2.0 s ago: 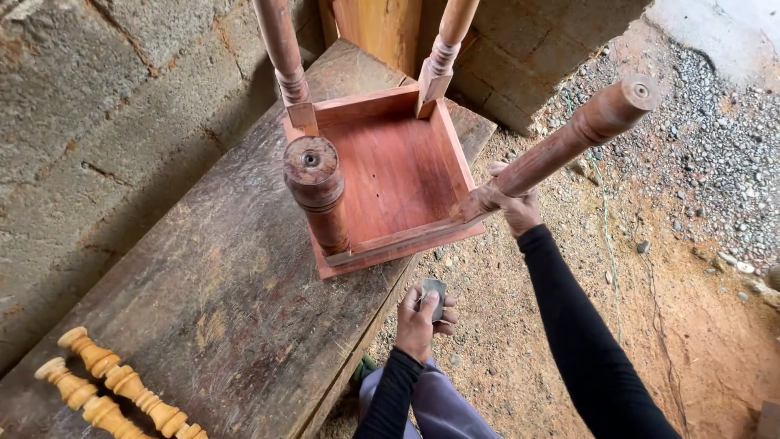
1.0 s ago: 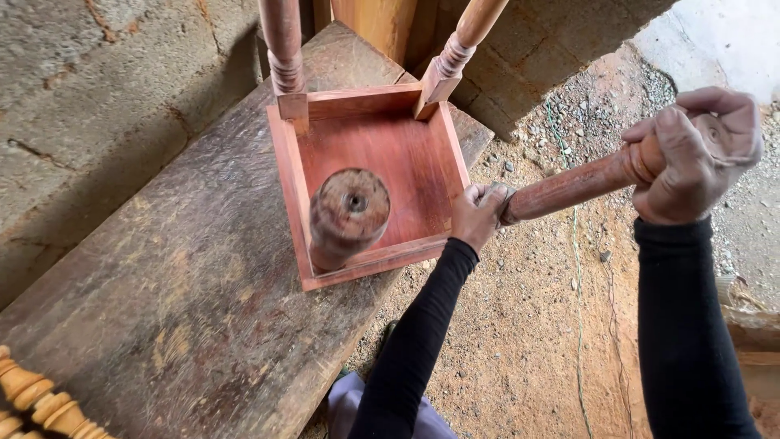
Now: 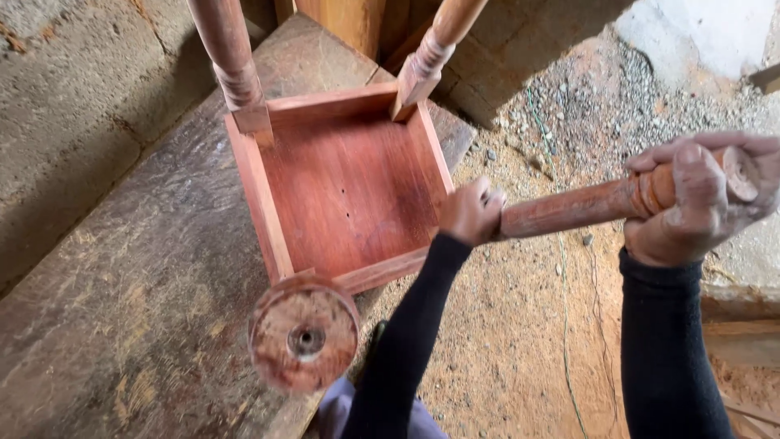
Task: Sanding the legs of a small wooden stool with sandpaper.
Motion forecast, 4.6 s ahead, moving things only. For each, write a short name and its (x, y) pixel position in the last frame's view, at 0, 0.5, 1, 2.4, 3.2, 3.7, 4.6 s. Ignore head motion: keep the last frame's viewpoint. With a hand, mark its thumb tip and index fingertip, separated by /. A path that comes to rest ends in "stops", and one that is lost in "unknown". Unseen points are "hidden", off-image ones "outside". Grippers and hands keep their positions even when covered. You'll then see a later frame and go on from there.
small reddish wooden stool: (351, 193) (358, 202) (337, 211) (352, 204) (416, 220) (413, 175) (374, 140)
folded grey sandpaper: (494, 212) (486, 221) (473, 231) (492, 262) (485, 199) (482, 215) (497, 190)
left hand: (494, 198)/(485, 208) (497, 208)/(483, 221) (483, 232)/(477, 242) (497, 254)/(500, 263) (496, 200)/(495, 204) (507, 198)/(498, 213) (501, 190)/(495, 203)
right hand: (697, 154)/(708, 156) (699, 148)/(716, 151) (702, 161)/(687, 178) (707, 151)/(711, 161) (656, 161)/(691, 140) (665, 150)/(703, 124) (643, 165)/(675, 154)

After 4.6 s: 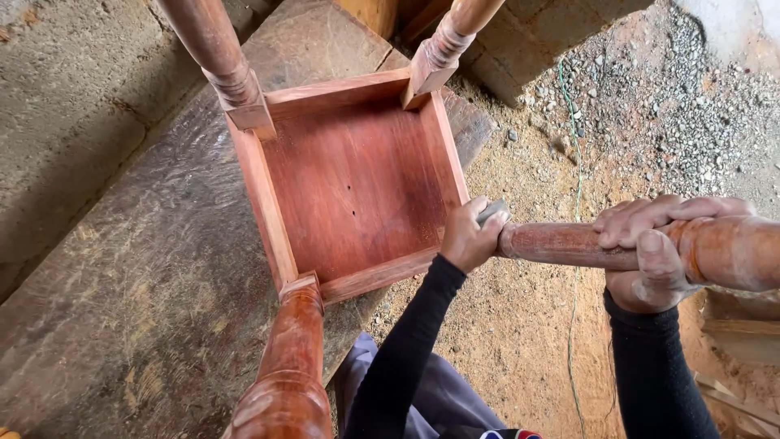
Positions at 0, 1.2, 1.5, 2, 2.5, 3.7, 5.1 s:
small reddish wooden stool: (353, 189) (351, 220) (376, 237) (344, 223) (342, 213) (353, 242) (523, 388)
folded grey sandpaper: (491, 213) (540, 310) (476, 255) (467, 251) (465, 204) (457, 243) (534, 324)
left hand: (496, 215)/(489, 226) (540, 303)/(535, 322) (488, 240)/(486, 255) (476, 240)/(475, 257) (468, 202)/(464, 210) (458, 236)/(457, 253) (533, 331)/(521, 316)
right hand: (639, 230)/(674, 220) (612, 227)/(671, 193) (605, 232)/(635, 222) (602, 235)/(619, 237) (598, 226)/(620, 220) (583, 239)/(617, 221) (717, 289)/(759, 260)

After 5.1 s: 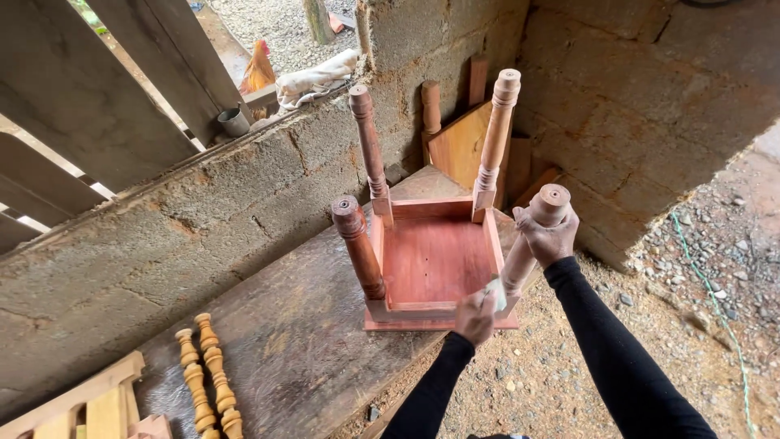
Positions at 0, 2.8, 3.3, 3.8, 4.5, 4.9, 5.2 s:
small reddish wooden stool: (439, 256) (444, 275) (444, 273) (444, 271) (432, 237) (432, 237) (424, 257)
folded grey sandpaper: (495, 294) hidden hidden hidden (401, 212) (361, 213) (393, 268)
right hand: (515, 210)/(535, 201) (462, 113)/(464, 109) (480, 154)/(475, 141) (566, 207)/(540, 210) (495, 178)/(492, 161) (372, 221)/(367, 205) (375, 249)/(382, 239)

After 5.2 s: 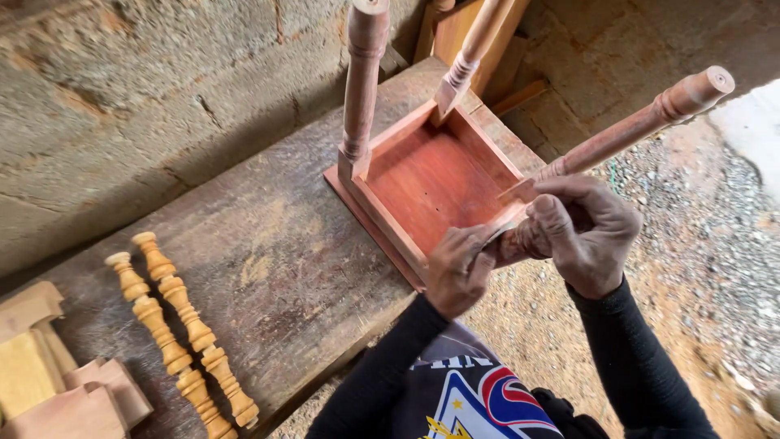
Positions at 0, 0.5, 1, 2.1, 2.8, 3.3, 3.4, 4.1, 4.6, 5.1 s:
small reddish wooden stool: (439, 189) (431, 190) (430, 198) (432, 184) (423, 182) (429, 194) (433, 191) (448, 212) (444, 222) (442, 226)
folded grey sandpaper: (502, 227) (501, 243) (460, 268) (441, 260) (430, 253) (433, 280) (435, 297) (443, 283) (452, 308) (455, 276)
left hand: (488, 244)/(491, 228) (490, 269)/(495, 247) (467, 278)/(469, 257) (444, 256)/(451, 261) (442, 257)/(445, 238) (453, 288)/(446, 266) (456, 300)/(448, 279) (458, 281)/(449, 261) (464, 310)/(452, 289) (459, 287)/(453, 263)
right hand: (530, 210)/(533, 193) (557, 206)/(551, 220) (544, 219)/(553, 219) (501, 251)/(520, 237) (498, 238)/(517, 230) (502, 232)/(520, 219) (500, 231)/(520, 217) (490, 240)/(506, 220) (489, 248)/(507, 229) (490, 241)/(508, 222)

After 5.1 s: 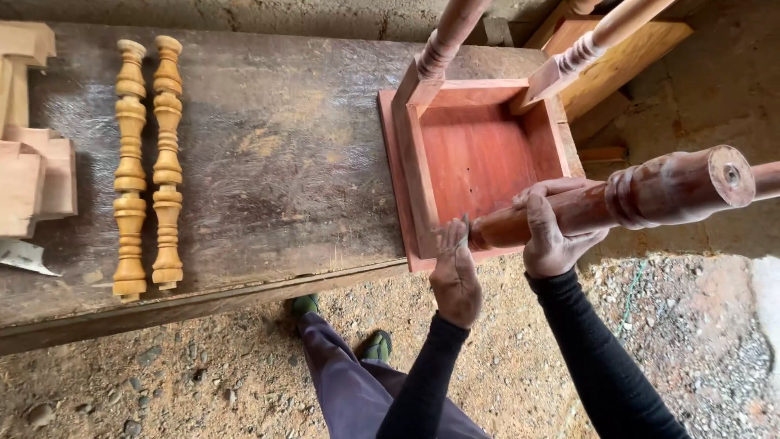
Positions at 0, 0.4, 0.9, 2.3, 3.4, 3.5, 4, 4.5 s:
small reddish wooden stool: (481, 161) (492, 170) (517, 191) (529, 147) (487, 113) (487, 116) (477, 121) (468, 99)
folded grey sandpaper: (462, 229) (478, 225) (496, 258) (632, 186) (741, 116) (740, 100) (751, 99) (693, 123)
left hand: (462, 241)/(467, 216) (477, 242)/(481, 214) (524, 277)/(517, 241) (622, 207)/(603, 218) (713, 157)/(751, 98) (721, 126)/(756, 86) (727, 113)/(763, 59) (699, 136)/(723, 85)
right hand: (537, 192)/(572, 181) (538, 201)/(566, 188) outside outside outside outside outside outside

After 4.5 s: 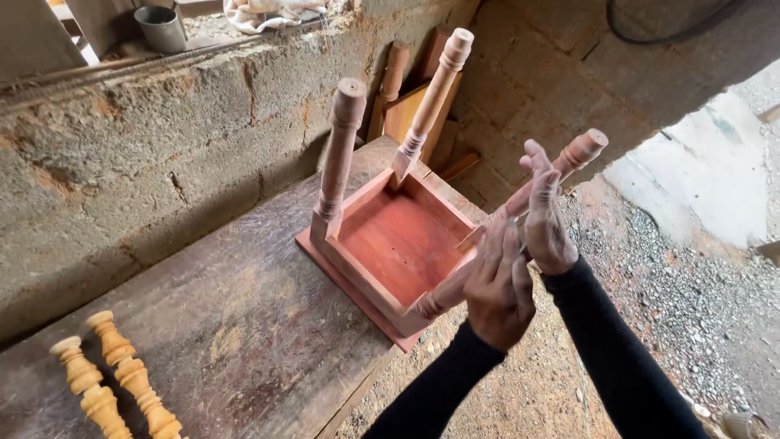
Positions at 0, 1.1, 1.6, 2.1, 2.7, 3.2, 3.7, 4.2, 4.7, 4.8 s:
small reddish wooden stool: (402, 238) (399, 240) (399, 237) (399, 238) (404, 241) (450, 233) (570, 237) (490, 232) (535, 234) (550, 234)
folded grey sandpaper: (514, 250) (477, 238) (470, 272) (442, 277) (474, 256) (472, 274) (472, 265) (472, 258) (519, 252) (528, 255)
left hand: (519, 259)/(514, 229) (483, 240)/(493, 232) (466, 256)/(476, 249) (445, 280)/(455, 282) (478, 257)/(496, 253) (474, 268)/(488, 267) (460, 262)/(465, 266) (462, 260)/(462, 258) (490, 246)/(479, 235) (515, 231)/(506, 222)
right hand: (554, 176)/(532, 147) (544, 176)/(522, 153) (548, 173)/(520, 150) (550, 177)/(523, 156) (555, 170)/(526, 156) (593, 162)/(549, 145) (597, 157)/(544, 145) (508, 227)/(487, 220) (523, 261)/(511, 249) (528, 266)/(520, 251)

